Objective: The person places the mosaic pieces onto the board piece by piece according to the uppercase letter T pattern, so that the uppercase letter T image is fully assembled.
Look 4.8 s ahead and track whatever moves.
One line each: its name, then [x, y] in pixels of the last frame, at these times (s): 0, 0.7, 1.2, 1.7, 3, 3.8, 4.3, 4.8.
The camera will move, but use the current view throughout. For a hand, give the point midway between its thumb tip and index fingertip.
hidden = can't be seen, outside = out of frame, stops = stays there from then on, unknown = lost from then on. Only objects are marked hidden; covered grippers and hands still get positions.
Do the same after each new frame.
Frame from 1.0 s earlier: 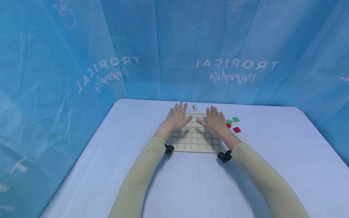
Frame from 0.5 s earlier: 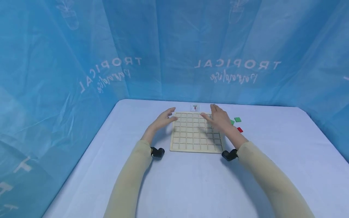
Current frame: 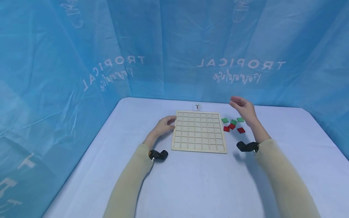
green square tile: [240, 120] [240, 120] [240, 121] [236, 109] [192, 118] stops
right hand: [227, 101] [238, 116] [238, 119] [233, 108] [190, 116] [189, 116] [211, 102] [231, 112]

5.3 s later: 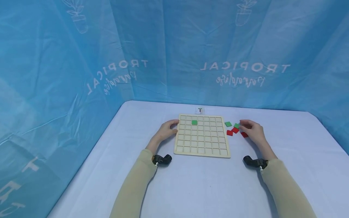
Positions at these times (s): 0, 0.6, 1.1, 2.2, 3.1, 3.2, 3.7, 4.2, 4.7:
green square tile: [237, 125] [237, 126] [239, 119] [209, 112] [201, 121] stops
right hand: [236, 123] [235, 125] [237, 118] [208, 111] [199, 119] [199, 120] [198, 121] [198, 116] [216, 108]

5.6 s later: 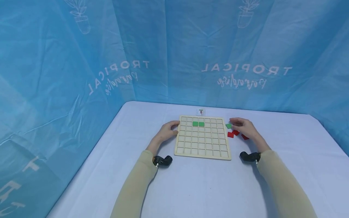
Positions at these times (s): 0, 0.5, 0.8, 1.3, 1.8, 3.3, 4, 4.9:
green square tile: [229, 126] [229, 126] [233, 120] [223, 117] [210, 117] [208, 125] stops
right hand: [226, 123] [226, 124] [230, 118] [221, 115] [207, 116] [204, 123] [213, 112] [243, 127]

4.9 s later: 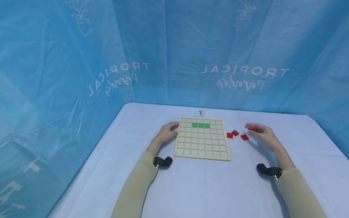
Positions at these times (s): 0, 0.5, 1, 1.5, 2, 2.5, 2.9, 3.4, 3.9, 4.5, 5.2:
red square tile: [244, 137] [244, 137] [244, 138] [250, 130] [234, 123] [214, 120] [205, 121] [203, 127] [201, 130] stops
right hand: [242, 127] [241, 133] [241, 135] [246, 128] [232, 121] [212, 118] [203, 119] [200, 125] [199, 128] [199, 123] [225, 116]

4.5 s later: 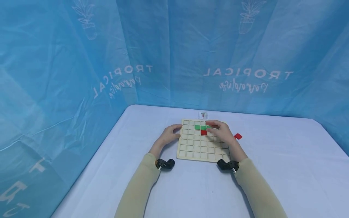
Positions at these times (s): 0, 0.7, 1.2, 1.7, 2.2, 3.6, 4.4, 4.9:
red square tile: [238, 136] [238, 136] [238, 136] [238, 136] [238, 137] [205, 129] [204, 136] [204, 137]
right hand: [202, 125] [228, 119] [237, 128] [235, 133] [235, 134] [202, 127] [201, 134] [201, 135]

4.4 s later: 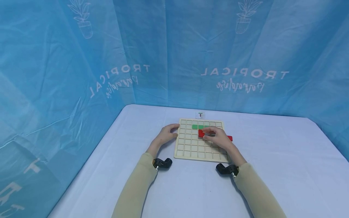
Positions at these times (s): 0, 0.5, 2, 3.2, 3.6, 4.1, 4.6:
right hand: [199, 133] [198, 135] [199, 127] [230, 129] [228, 134] [227, 137] [229, 130]

